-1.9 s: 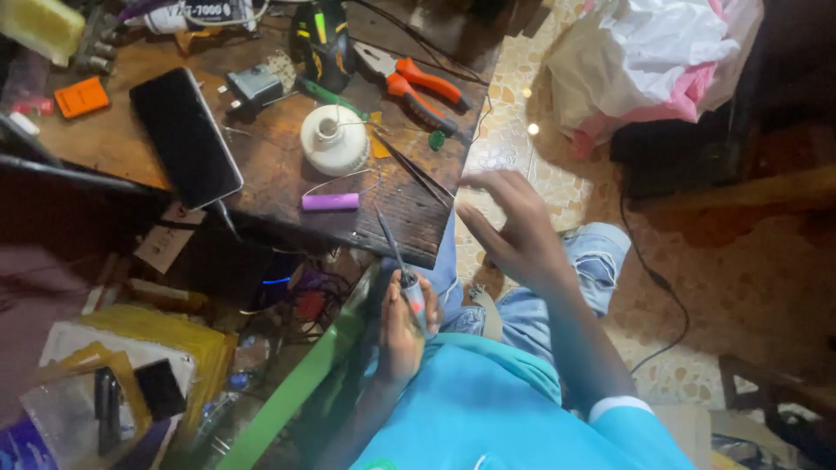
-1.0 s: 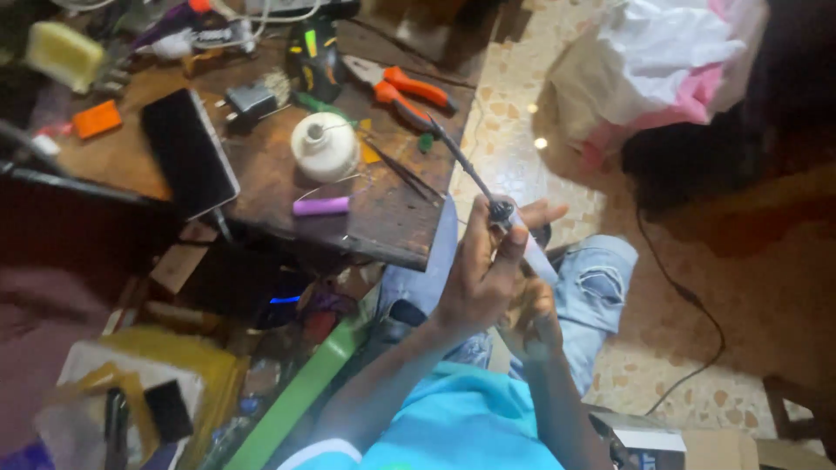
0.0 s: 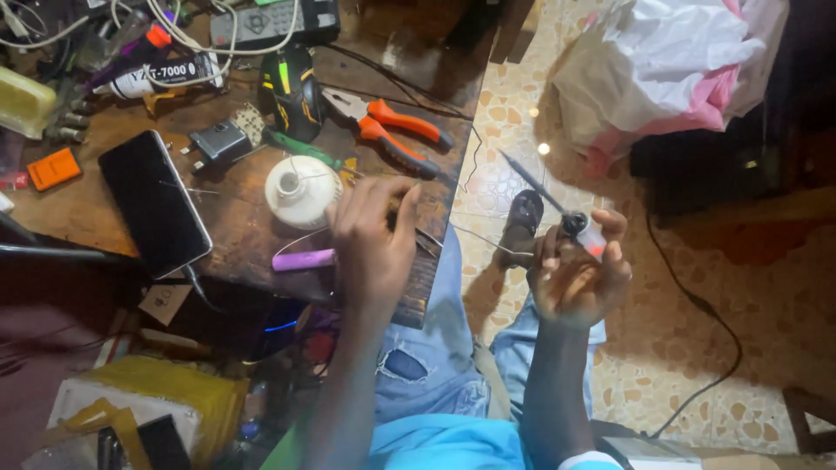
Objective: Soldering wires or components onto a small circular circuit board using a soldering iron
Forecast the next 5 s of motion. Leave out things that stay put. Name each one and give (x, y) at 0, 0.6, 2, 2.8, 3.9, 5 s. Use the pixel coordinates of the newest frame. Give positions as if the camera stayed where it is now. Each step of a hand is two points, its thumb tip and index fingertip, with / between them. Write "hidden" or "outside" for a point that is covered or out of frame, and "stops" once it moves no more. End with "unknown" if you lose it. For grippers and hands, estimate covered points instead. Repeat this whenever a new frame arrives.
soldering iron with translucent handle: (575, 225) (522, 267) (513, 266) (430, 327) (424, 325) (506, 330)
small round green circuit board: (431, 252) (457, 326) (357, 286) (346, 277) (346, 275) (357, 295)
left hand: (421, 191)/(414, 188) (442, 312)/(454, 338) (362, 294)/(354, 277) (340, 276)/(337, 273) (341, 275)/(337, 271) (364, 310)/(367, 318)
right hand: (621, 249)/(606, 212) (476, 337)/(515, 322) (519, 320)/(544, 267) (436, 350)/(447, 324) (425, 344)/(436, 323) (517, 345)/(529, 322)

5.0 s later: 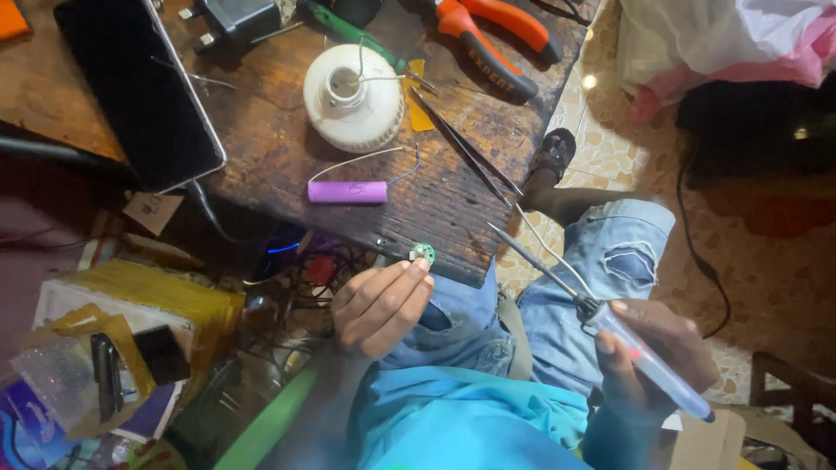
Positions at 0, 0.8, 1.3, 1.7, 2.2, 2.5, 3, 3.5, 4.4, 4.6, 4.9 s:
soldering iron with translucent handle: (592, 312) (588, 316) (542, 316) (527, 308) (528, 304) (528, 302) (542, 317) (521, 308) (573, 305) (566, 302) (560, 303)
small round green circuit board: (422, 255) (420, 255) (416, 243) (417, 240) (417, 239) (418, 239) (419, 236) (419, 235) (445, 252) (442, 250) (440, 245)
left hand: (431, 275)/(432, 283) (429, 275)/(429, 283) (409, 254)/(404, 264) (407, 246)/(406, 254) (410, 245)/(407, 254) (410, 246)/(407, 254) (410, 245)/(407, 254) (410, 242)/(407, 251) (436, 273)/(437, 266) (435, 268)/(444, 263) (430, 272)/(436, 260)
right hand: (607, 333)/(622, 307) (605, 339)/(619, 312) (552, 335)/(570, 309) (536, 330)/(555, 301) (534, 326)/(555, 297) (535, 324)/(553, 299) (542, 344)/(569, 321) (525, 331)/(546, 309) (585, 332)/(603, 306) (575, 329)/(594, 304) (571, 323)/(584, 303)

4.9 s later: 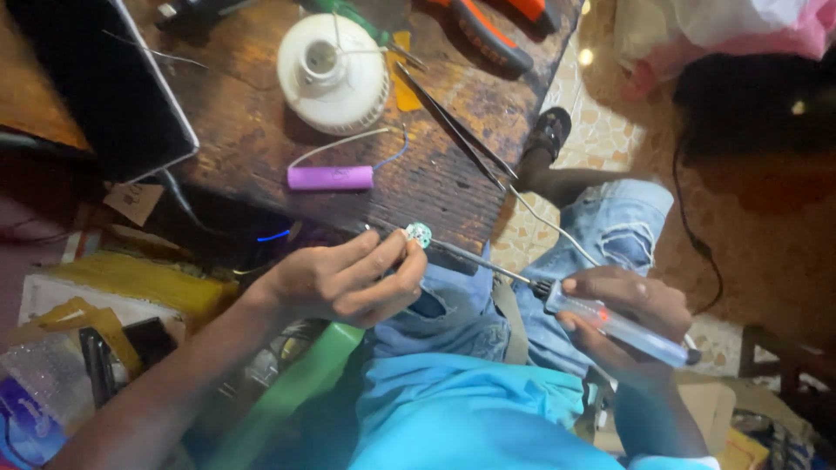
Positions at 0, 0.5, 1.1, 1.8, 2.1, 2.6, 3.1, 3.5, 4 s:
left hand: (408, 264)/(414, 251) (408, 239)/(411, 256) (409, 237)/(411, 254) (407, 241)/(410, 258) (406, 245)/(406, 262) (405, 243)/(409, 262) (404, 242)/(407, 259) (409, 246)/(409, 260) (407, 239)/(410, 259)
right hand: (560, 313)/(573, 292) (555, 297)/(558, 268) (552, 299)/(557, 272) (547, 297)/(555, 276) (550, 299)/(553, 276) (544, 299)/(554, 276) (560, 304)/(572, 277) (554, 301)/(557, 276) (550, 299)/(552, 274)

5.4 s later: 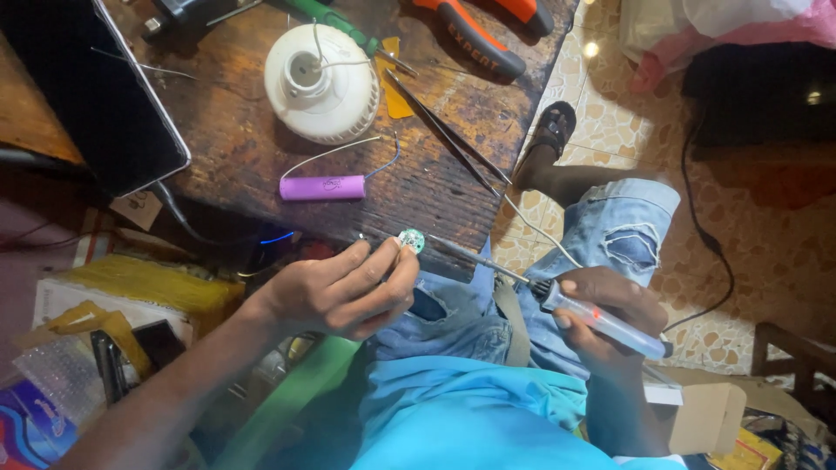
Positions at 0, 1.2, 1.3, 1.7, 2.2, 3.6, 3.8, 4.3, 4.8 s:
soldering iron with translucent handle: (546, 292) (509, 282) stops
small round green circuit board: (410, 242) (392, 210) stops
left hand: (404, 261)/(405, 267) (383, 212)/(388, 241) (382, 211)/(389, 242) (380, 210)/(386, 243) (379, 211)/(385, 243) (385, 210)/(390, 247) stops
right hand: (568, 316)/(575, 279) (519, 306)/(537, 282) (517, 304)/(535, 280) (514, 303)/(533, 280) (507, 303)/(527, 278) (514, 313)/(537, 287) (515, 316)/(538, 291) (513, 317)/(536, 290) (511, 310)/(534, 289)

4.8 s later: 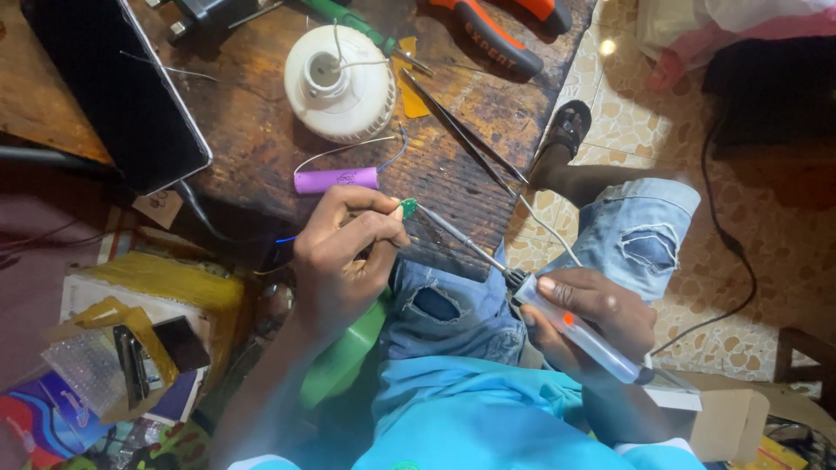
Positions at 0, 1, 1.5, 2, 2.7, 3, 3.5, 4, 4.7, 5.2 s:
soldering iron with translucent handle: (520, 282) (587, 394) (613, 411) (609, 397) (601, 373) (587, 366) (619, 401) (651, 461) (636, 346) (655, 354)
small round green circuit board: (408, 208) (436, 305) (433, 314) (437, 300) (452, 284) (451, 285) (467, 305) (476, 365) (420, 272) (437, 263)
left hand: (399, 214)/(403, 239) (429, 336)/(434, 354) (429, 354)/(433, 368) (422, 330)/(413, 345) (446, 297)/(440, 319) (446, 304)/(445, 325) (465, 336)/(467, 353) (475, 396)/(477, 422) (422, 296)/(421, 310) (423, 281)/(416, 284)
right hand: (523, 308)/(547, 287) (610, 419)/(611, 386) (663, 433)/(635, 401) unknown

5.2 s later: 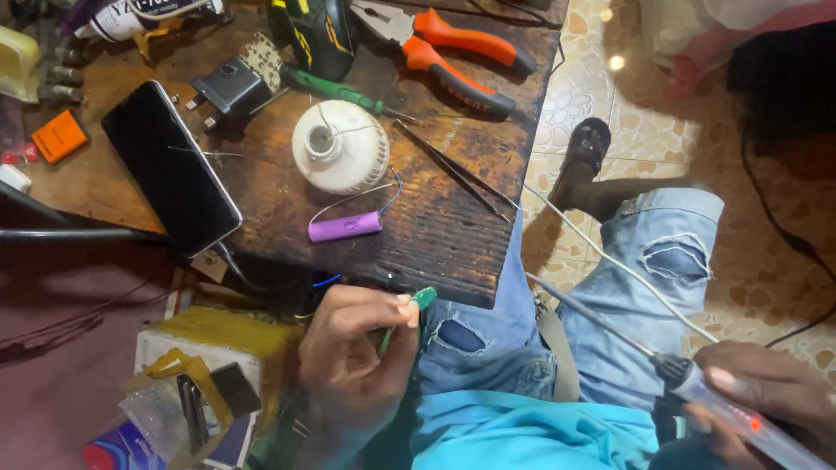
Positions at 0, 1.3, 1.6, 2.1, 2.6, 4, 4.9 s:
soldering iron with translucent handle: (677, 373) (562, 321) (560, 320) (560, 316) (567, 313) (561, 320) (564, 325)
small round green circuit board: (423, 298) (426, 277) stops
left hand: (413, 316)/(405, 319) (435, 323)/(429, 301) (433, 321)/(428, 299) (434, 327)/(430, 298) (431, 321)/(426, 303) (433, 322)/(427, 302) (436, 329)/(431, 300)
right hand: (708, 381)/(698, 420) (579, 345)/(583, 313) (576, 344)/(581, 311) (575, 338)/(581, 308) (579, 336)/(587, 307) (573, 340)/(582, 313) (578, 343)/(589, 313)

